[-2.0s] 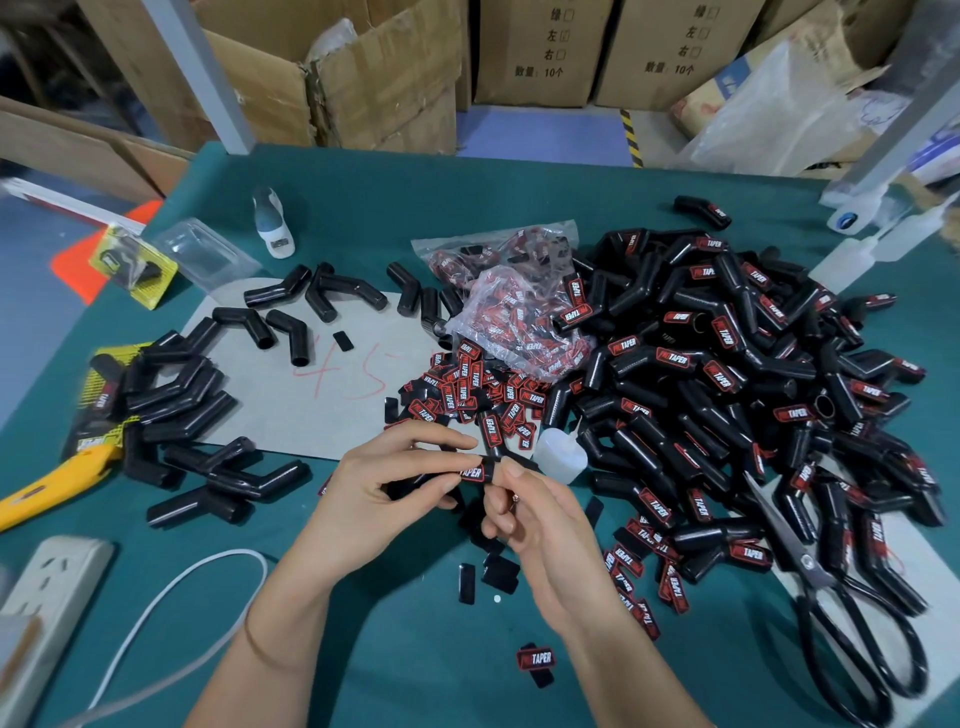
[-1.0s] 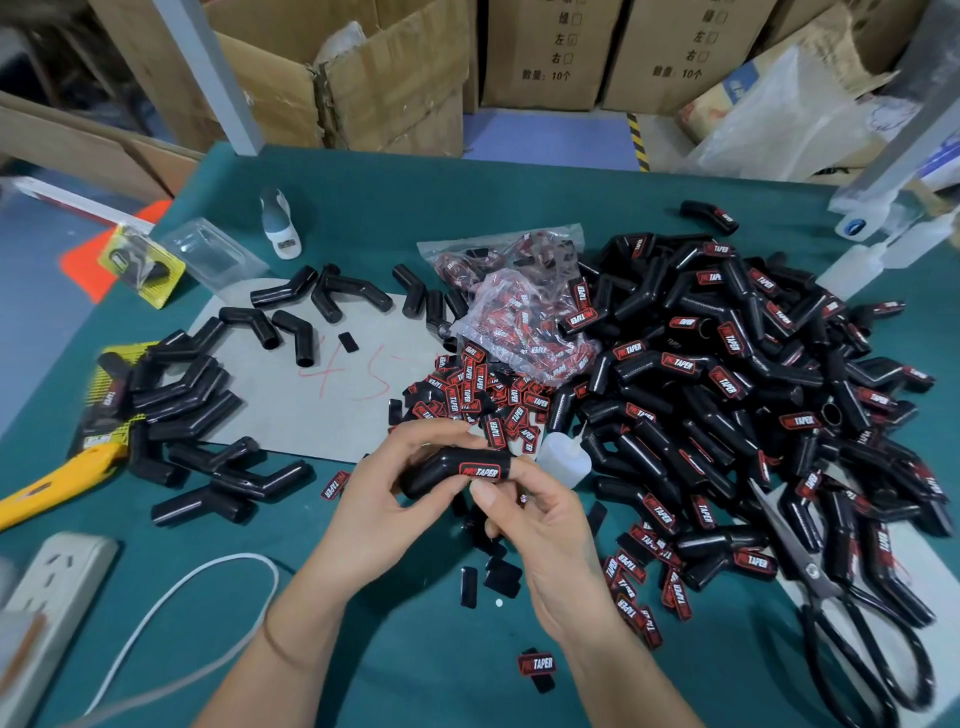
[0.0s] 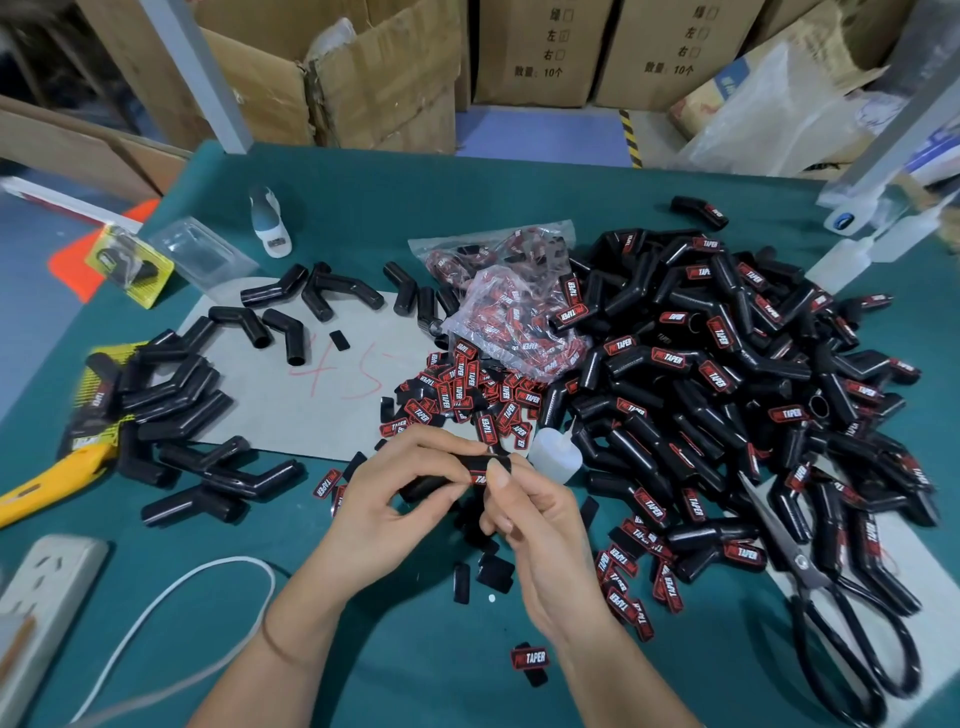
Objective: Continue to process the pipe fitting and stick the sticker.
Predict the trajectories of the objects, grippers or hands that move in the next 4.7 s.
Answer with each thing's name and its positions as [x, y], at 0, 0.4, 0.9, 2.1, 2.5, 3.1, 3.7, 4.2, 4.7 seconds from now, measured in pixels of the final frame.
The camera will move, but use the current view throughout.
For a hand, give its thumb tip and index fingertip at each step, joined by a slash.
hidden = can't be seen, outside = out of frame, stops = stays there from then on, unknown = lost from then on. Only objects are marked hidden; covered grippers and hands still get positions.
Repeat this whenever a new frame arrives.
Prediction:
black elbow pipe fitting with red sticker: [454, 471] [451, 470] [449, 472] [449, 462] [448, 464] [450, 456] [439, 471] [432, 477] [429, 475]
left hand: [459, 475]/[466, 469] [457, 469]/[475, 454] [457, 470]/[472, 450] [447, 461]/[466, 440] [446, 468]/[462, 451] [447, 457]/[464, 437] [456, 462]/[467, 449] [460, 475]/[469, 468] [458, 472]/[460, 461]
right hand: [492, 466]/[485, 517] [504, 459]/[502, 516] [488, 463]/[491, 520] [473, 474]/[451, 460] [470, 482]/[450, 482] [470, 474]/[462, 473] [464, 482]/[455, 498] [459, 490]/[487, 531] [467, 487]/[466, 517]

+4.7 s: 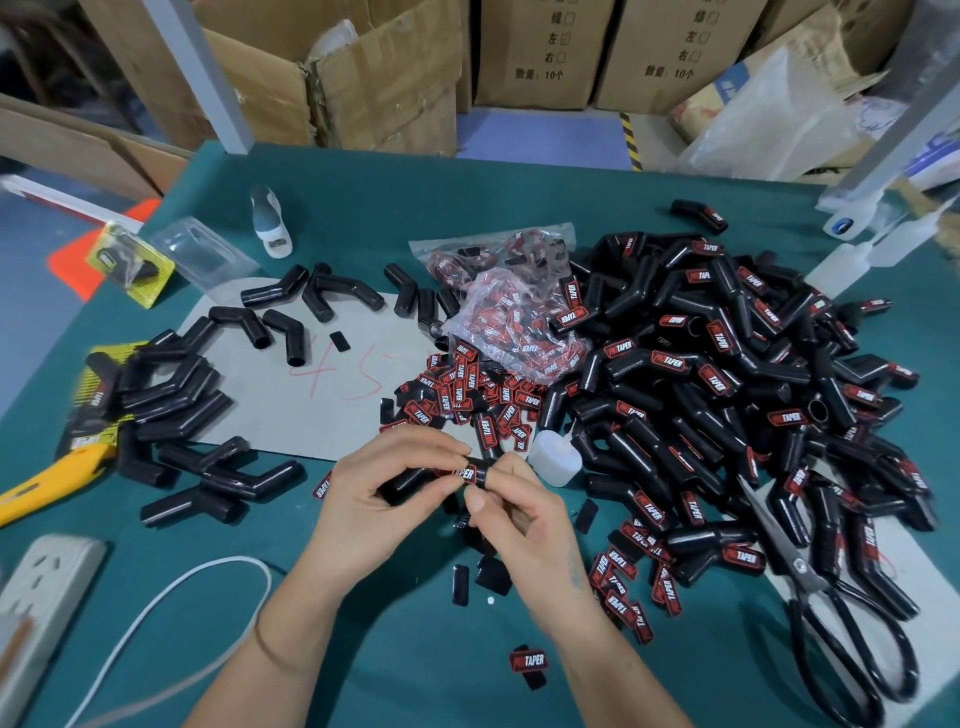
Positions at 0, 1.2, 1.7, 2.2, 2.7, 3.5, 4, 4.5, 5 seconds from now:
black elbow pipe fitting with red sticker: [429, 476] [448, 466] [454, 459] [435, 441] [432, 443] [400, 406] [439, 439] [450, 442] [431, 422]
white squeeze glue bottle: [555, 458] [555, 458] [555, 458] [555, 458] [555, 458] [555, 458] [554, 457] [580, 450] [599, 480]
left hand: [458, 473]/[460, 462] [456, 464]/[450, 445] [452, 464]/[445, 446] [447, 445]/[430, 391] [452, 456]/[439, 403] [395, 427]/[356, 362] [441, 448]/[464, 431] [448, 453]/[468, 413] [428, 439]/[440, 389]
right hand: [467, 488]/[466, 518] [470, 480]/[453, 466] [472, 472]/[453, 455] [464, 473]/[434, 473] [472, 474]/[440, 469] [492, 484]/[467, 474] [551, 478]/[564, 452] [578, 462]/[583, 435] [588, 495]/[598, 453]

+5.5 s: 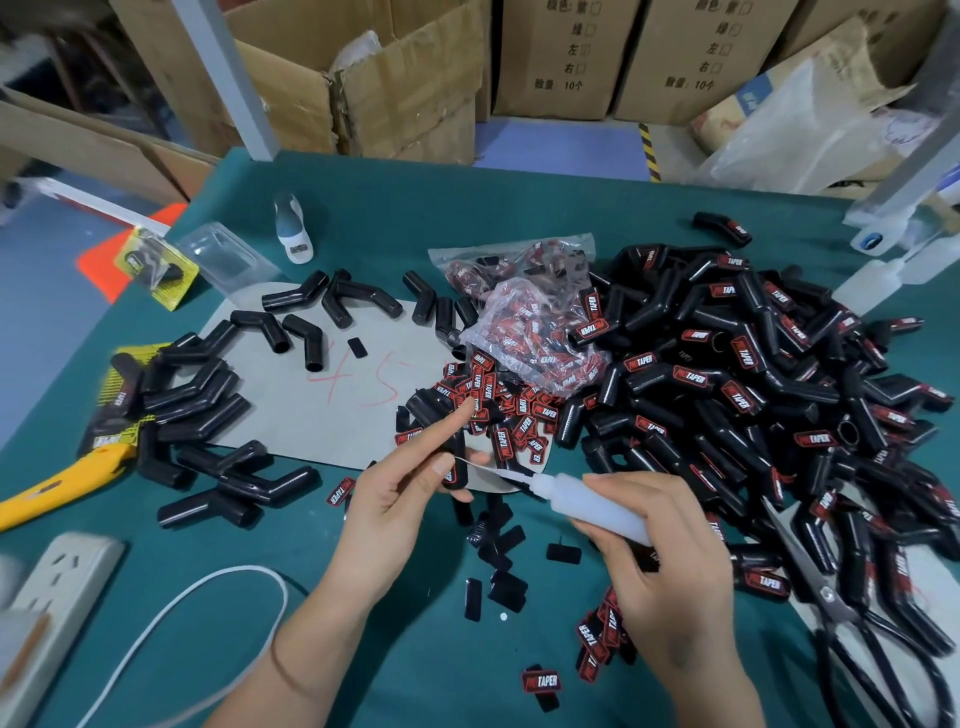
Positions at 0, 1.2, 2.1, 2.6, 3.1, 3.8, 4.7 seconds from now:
white squeeze glue bottle: [597, 507] [592, 508] [590, 507] [591, 506] [590, 507] [612, 474] [580, 481]
left hand: [448, 455]/[460, 410] [455, 466]/[476, 419] [453, 463]/[474, 414] [454, 464]/[477, 413] [454, 464]/[479, 413] [444, 445]/[440, 389] [462, 464]/[437, 385]
right hand: [589, 514]/[594, 483] [592, 516]/[588, 486] [588, 519]/[588, 488] [591, 522]/[589, 490] [592, 523]/[588, 489] [591, 484]/[609, 456] [596, 475]/[615, 445]

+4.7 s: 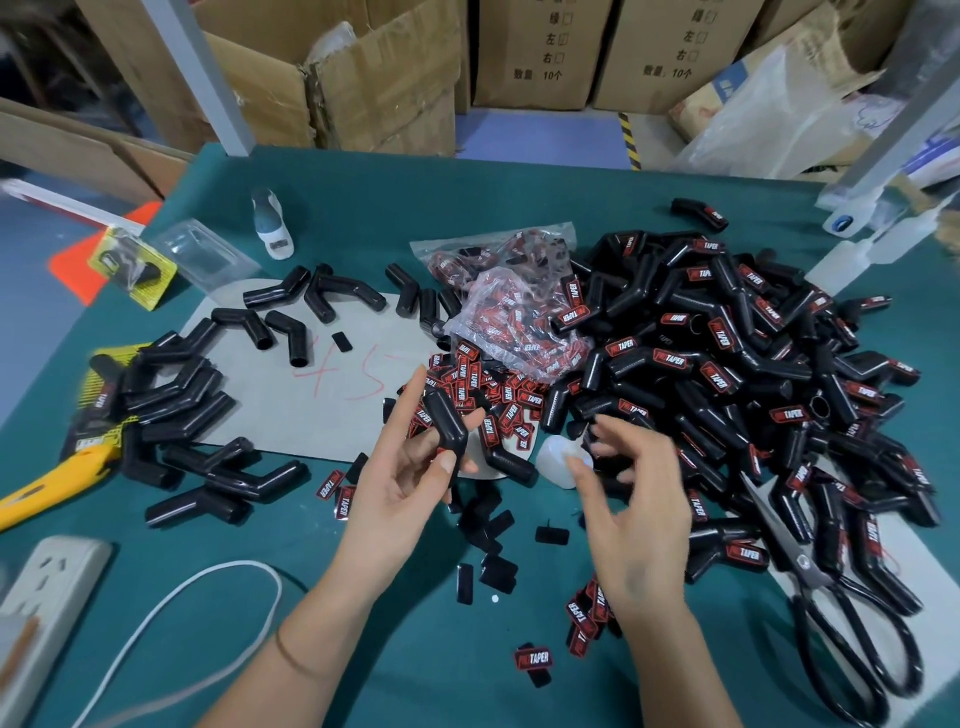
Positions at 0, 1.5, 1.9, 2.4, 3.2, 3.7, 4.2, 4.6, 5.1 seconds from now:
black elbow pipe fitting with red sticker: [447, 423] [487, 485] [499, 492] [496, 494] [491, 497] stops
left hand: [448, 451]/[421, 373] [472, 519]/[485, 430] [471, 494]/[463, 427] [475, 477]/[467, 423] [477, 478]/[479, 427] [472, 474]/[477, 428] stops
right hand: [580, 456]/[597, 426] [499, 496]/[507, 458] [510, 504]/[522, 484] [507, 507]/[511, 498] [480, 530]/[517, 500] [488, 523]/[522, 495] [479, 526]/[513, 499] stops

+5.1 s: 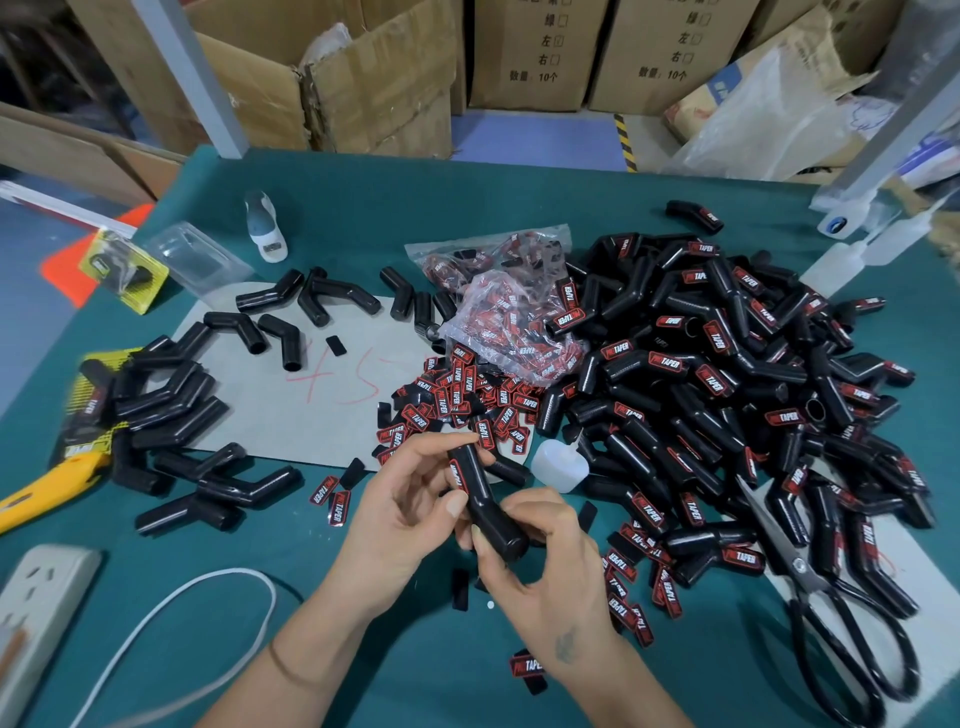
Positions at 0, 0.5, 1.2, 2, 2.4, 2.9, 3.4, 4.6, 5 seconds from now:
black elbow pipe fitting with red sticker: [482, 503] [479, 496] [469, 472] [435, 438] [428, 434] [435, 437] stops
white squeeze glue bottle: [559, 465] [559, 465] [559, 463] [589, 500] [569, 507] [565, 508] [565, 507] [565, 510] [612, 470]
left hand: [463, 486]/[472, 440] [458, 480]/[471, 440] [455, 472]/[453, 418] [420, 444]/[410, 391] [413, 443]/[400, 392] [422, 444]/[403, 392] [423, 446]/[403, 392] [419, 447]/[400, 394] [424, 446]/[409, 395]
right hand: [476, 530]/[505, 505] [491, 521]/[510, 491] [559, 482]/[594, 443] [566, 514]/[586, 474] [543, 514]/[562, 478] [542, 512]/[558, 483] [543, 513]/[557, 484] [540, 518]/[555, 486] [591, 479]/[614, 436]

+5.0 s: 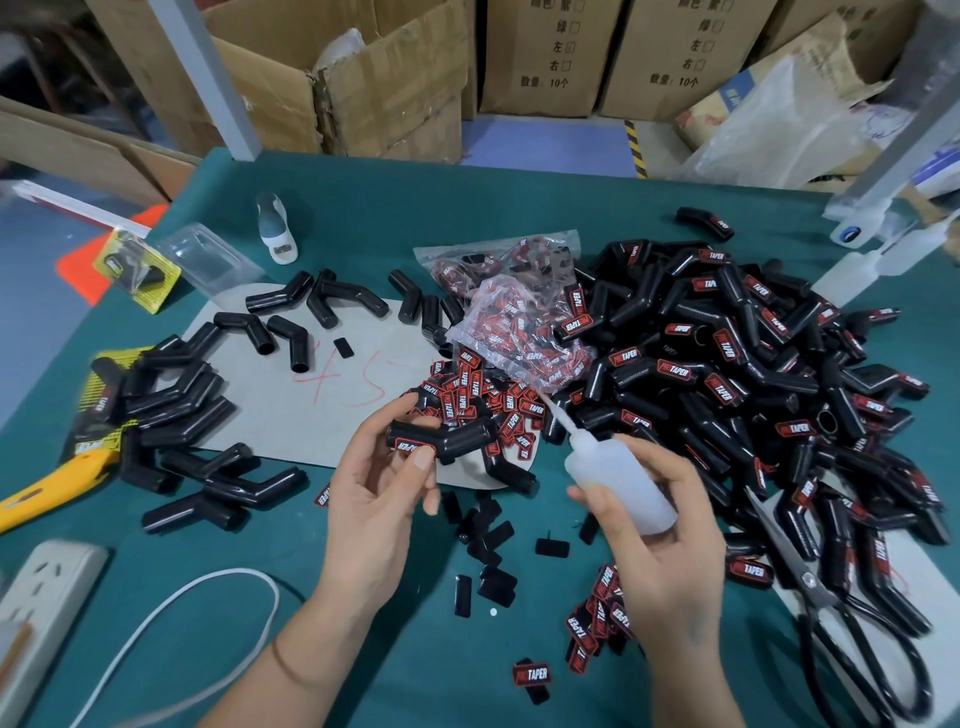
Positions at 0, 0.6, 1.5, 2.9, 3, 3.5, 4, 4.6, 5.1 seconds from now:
black elbow pipe fitting with red sticker: [442, 441] [478, 462] [499, 495] [488, 495] [487, 495] [488, 493] [488, 493] [499, 504] [500, 504]
white squeeze glue bottle: [618, 480] [571, 479] stops
left hand: [429, 452]/[415, 400] [446, 464]/[424, 448] [471, 482]/[478, 481] [464, 490]/[471, 482] [464, 492]/[469, 482] [464, 489]/[470, 480] [467, 490]/[472, 481] [474, 503]/[478, 493] [476, 500]/[486, 495]
right hand: [597, 489]/[621, 446] [558, 473]/[585, 475] [516, 517]/[509, 482] [500, 515]/[496, 485] [505, 518]/[499, 483] [502, 517]/[498, 488] [504, 516]/[500, 488] [490, 523]/[502, 490] [492, 525]/[504, 492]

